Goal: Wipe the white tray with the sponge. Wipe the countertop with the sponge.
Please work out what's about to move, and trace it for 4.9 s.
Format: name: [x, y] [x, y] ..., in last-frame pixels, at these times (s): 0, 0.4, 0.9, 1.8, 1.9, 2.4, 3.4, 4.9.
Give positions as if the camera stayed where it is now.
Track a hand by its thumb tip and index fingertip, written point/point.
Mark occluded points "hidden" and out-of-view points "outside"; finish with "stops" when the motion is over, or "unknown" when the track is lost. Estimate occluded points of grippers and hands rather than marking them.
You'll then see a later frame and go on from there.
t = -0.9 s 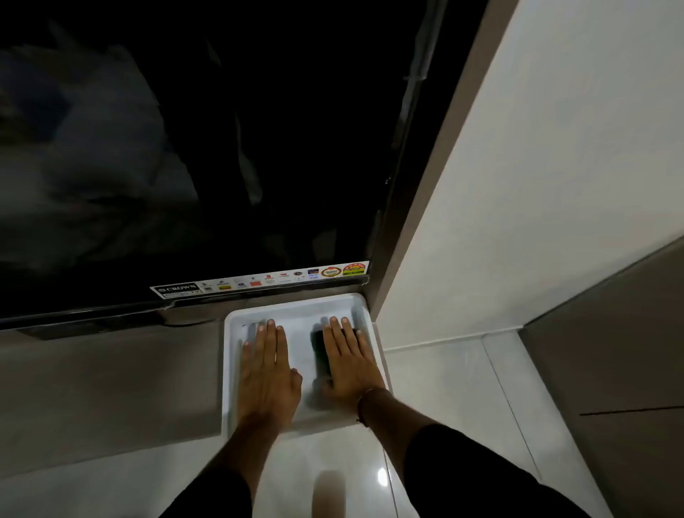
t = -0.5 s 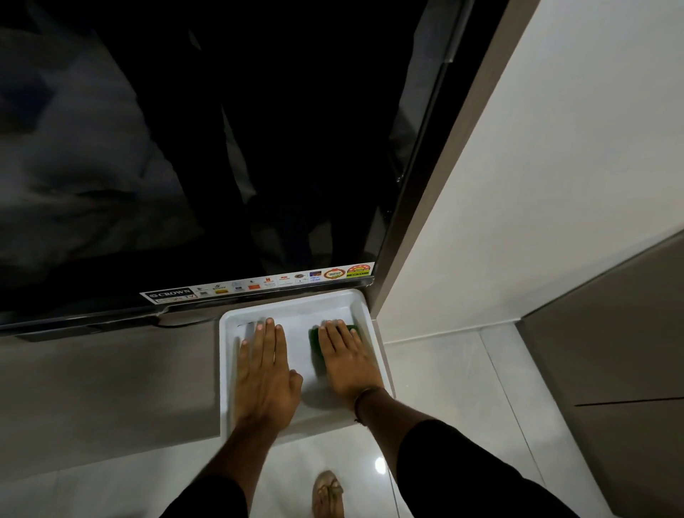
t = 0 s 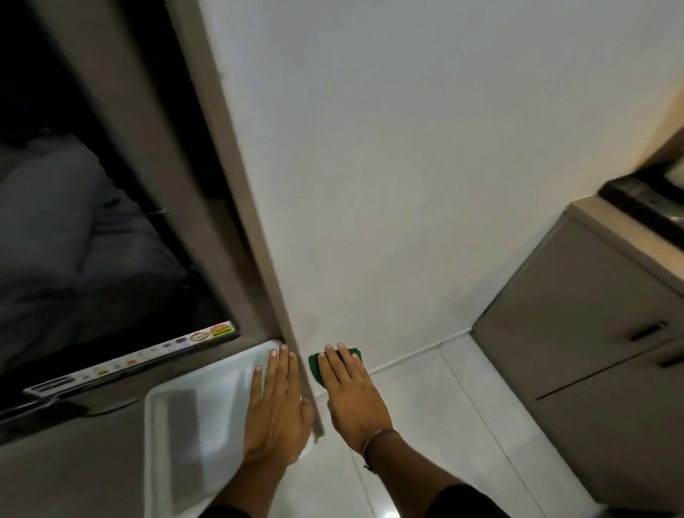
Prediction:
green sponge: [333, 365] [577, 365] outside outside outside outside outside outside
left hand: [318, 397]/[299, 357] [558, 376]/[512, 343] outside outside outside outside stops
right hand: [345, 385]/[338, 347] [587, 385]/[592, 342] outside outside outside outside outside outside

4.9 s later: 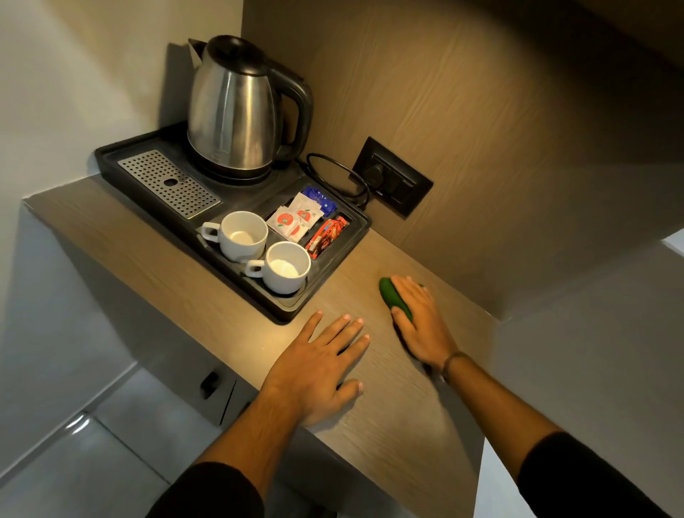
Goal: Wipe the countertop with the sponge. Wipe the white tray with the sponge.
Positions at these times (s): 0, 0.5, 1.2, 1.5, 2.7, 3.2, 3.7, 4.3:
green sponge: [401, 299] [409, 295] [412, 347] [428, 346] [303, 490] hidden hidden hidden
left hand: [364, 376]/[367, 329] [364, 377]/[367, 331] [363, 378]/[367, 331] [363, 379]/[367, 332] outside/[148, 454] unknown
right hand: [394, 308]/[394, 278] [402, 294]/[404, 268] [405, 360]/[406, 323] [408, 364]/[417, 327] outside/[288, 467] unknown

